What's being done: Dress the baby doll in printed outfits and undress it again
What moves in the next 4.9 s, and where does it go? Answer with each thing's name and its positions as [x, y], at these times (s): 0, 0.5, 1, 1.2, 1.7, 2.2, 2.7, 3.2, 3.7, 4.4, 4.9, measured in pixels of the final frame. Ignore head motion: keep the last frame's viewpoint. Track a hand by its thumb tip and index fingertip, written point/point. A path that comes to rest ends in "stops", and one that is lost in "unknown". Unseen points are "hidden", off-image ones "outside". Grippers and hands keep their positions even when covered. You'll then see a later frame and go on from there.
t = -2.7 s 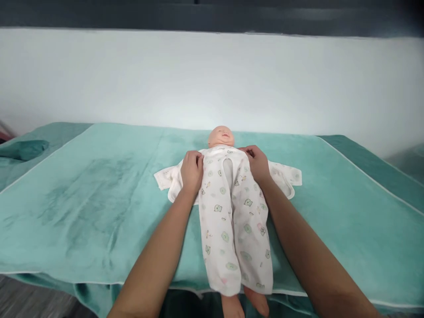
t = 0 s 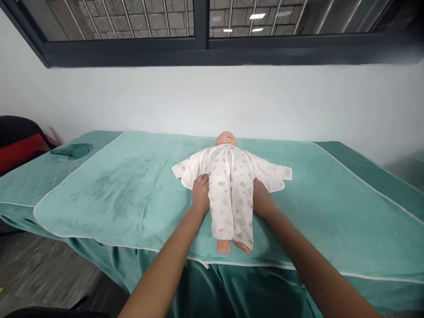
white printed baby pants: [232, 194] [234, 196] [232, 198] [232, 199] [231, 218] stops
white printed baby shirt: [229, 153] [230, 154] [230, 154] [229, 155] [229, 158] [228, 159] [229, 168] [231, 175] [228, 178] [228, 180] [228, 183]
left hand: [214, 184]/[218, 184] [221, 190]/[222, 182] unknown
right hand: [241, 191]/[235, 188] [249, 208]/[242, 208] [246, 210]/[238, 208] [246, 209]/[240, 208] [257, 219]/[251, 222] [272, 184]/[277, 185] [239, 194]/[237, 196] [229, 151]/[235, 154] [228, 143]/[229, 148] [232, 145]/[232, 147] [228, 146]/[229, 149]

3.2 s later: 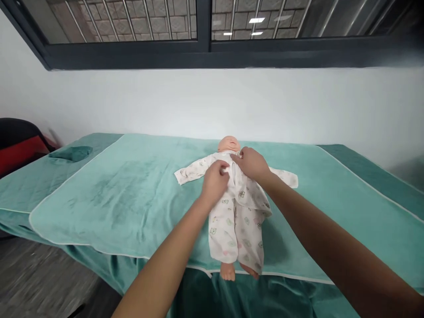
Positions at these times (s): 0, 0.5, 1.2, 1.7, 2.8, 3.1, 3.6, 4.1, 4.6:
left hand: [226, 176]/[230, 169] [220, 150]/[221, 148] [231, 148]/[231, 149] [229, 147]/[231, 149] [233, 147]/[231, 152] [230, 151]/[227, 148] [227, 153]/[228, 149] [232, 160]/[232, 163] [229, 159]/[229, 162]
right hand: [233, 155]/[239, 158] [232, 147]/[233, 152] [236, 149]/[236, 150] [232, 150]/[232, 153] [233, 152]/[229, 152] [232, 153]/[231, 155] [236, 151]/[237, 155] [233, 163]/[242, 166] [239, 164]/[242, 164]

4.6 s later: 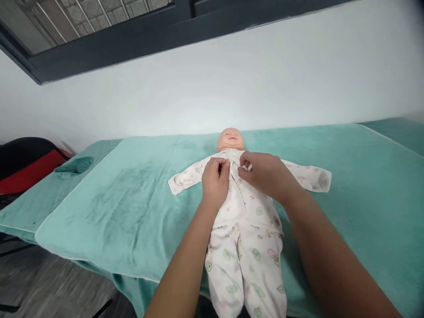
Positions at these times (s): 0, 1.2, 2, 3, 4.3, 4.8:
left hand: [227, 164]/[228, 167] [233, 160]/[235, 165] [235, 161]/[232, 160] [229, 165]/[237, 161] [236, 185]/[235, 187] [238, 176]/[236, 183]
right hand: [242, 169]/[245, 169] [240, 162]/[242, 164] [239, 170]/[239, 171] [237, 174]/[241, 166] [245, 184]/[246, 186] [250, 180]/[248, 181]

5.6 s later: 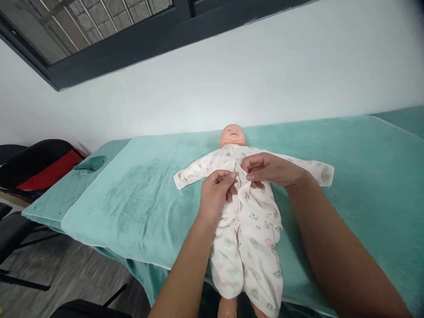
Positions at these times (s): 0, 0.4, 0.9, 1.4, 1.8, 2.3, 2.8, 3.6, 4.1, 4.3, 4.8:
white printed baby shirt: [242, 184] [241, 184] [242, 184] [241, 183] [241, 184] [238, 184] [239, 184] [235, 187] [231, 188] [233, 185] [236, 179]
left hand: [238, 172]/[234, 179] [236, 172]/[233, 178] [239, 173]/[232, 183] [239, 173]/[236, 181] [238, 178]/[236, 178] [233, 180]/[227, 175] [233, 179]/[228, 176] [212, 224]/[214, 216] [201, 226]/[207, 223] [186, 205]/[186, 193] [174, 180]/[176, 170]
right hand: [245, 179]/[250, 178] [242, 183]/[240, 179] [240, 179]/[240, 180] [240, 183]/[240, 180] [240, 186]/[242, 181] [240, 185]/[239, 180] [237, 179]/[237, 183] [269, 240]/[260, 227] [277, 233]/[266, 227] [283, 231]/[278, 221] [304, 173]/[305, 163]

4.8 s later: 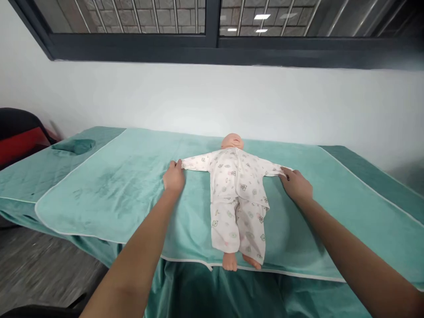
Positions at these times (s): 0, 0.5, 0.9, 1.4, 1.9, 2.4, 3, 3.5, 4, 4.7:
left hand: [180, 170]/[182, 162] [180, 172]/[180, 167] [182, 189]/[187, 180] [187, 193]/[192, 190] [187, 192]/[192, 190] [188, 192]/[192, 190] [189, 192]/[193, 190] [189, 191]/[193, 190] [189, 191]/[193, 189] [216, 252]/[220, 230]
right hand: [282, 174]/[282, 169] [289, 180]/[287, 173] [277, 214]/[274, 204] [237, 160]/[242, 158] [241, 164]/[240, 160] [242, 211]/[239, 196] [260, 185]/[255, 178] [234, 153]/[232, 150] [245, 167]/[242, 158] [265, 263]/[261, 251]

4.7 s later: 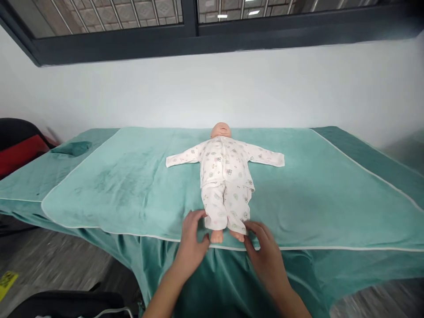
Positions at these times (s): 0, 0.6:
left hand: [204, 231]/[207, 212] [214, 239]/[217, 230]
right hand: [247, 236]/[243, 226] [238, 246]/[236, 227]

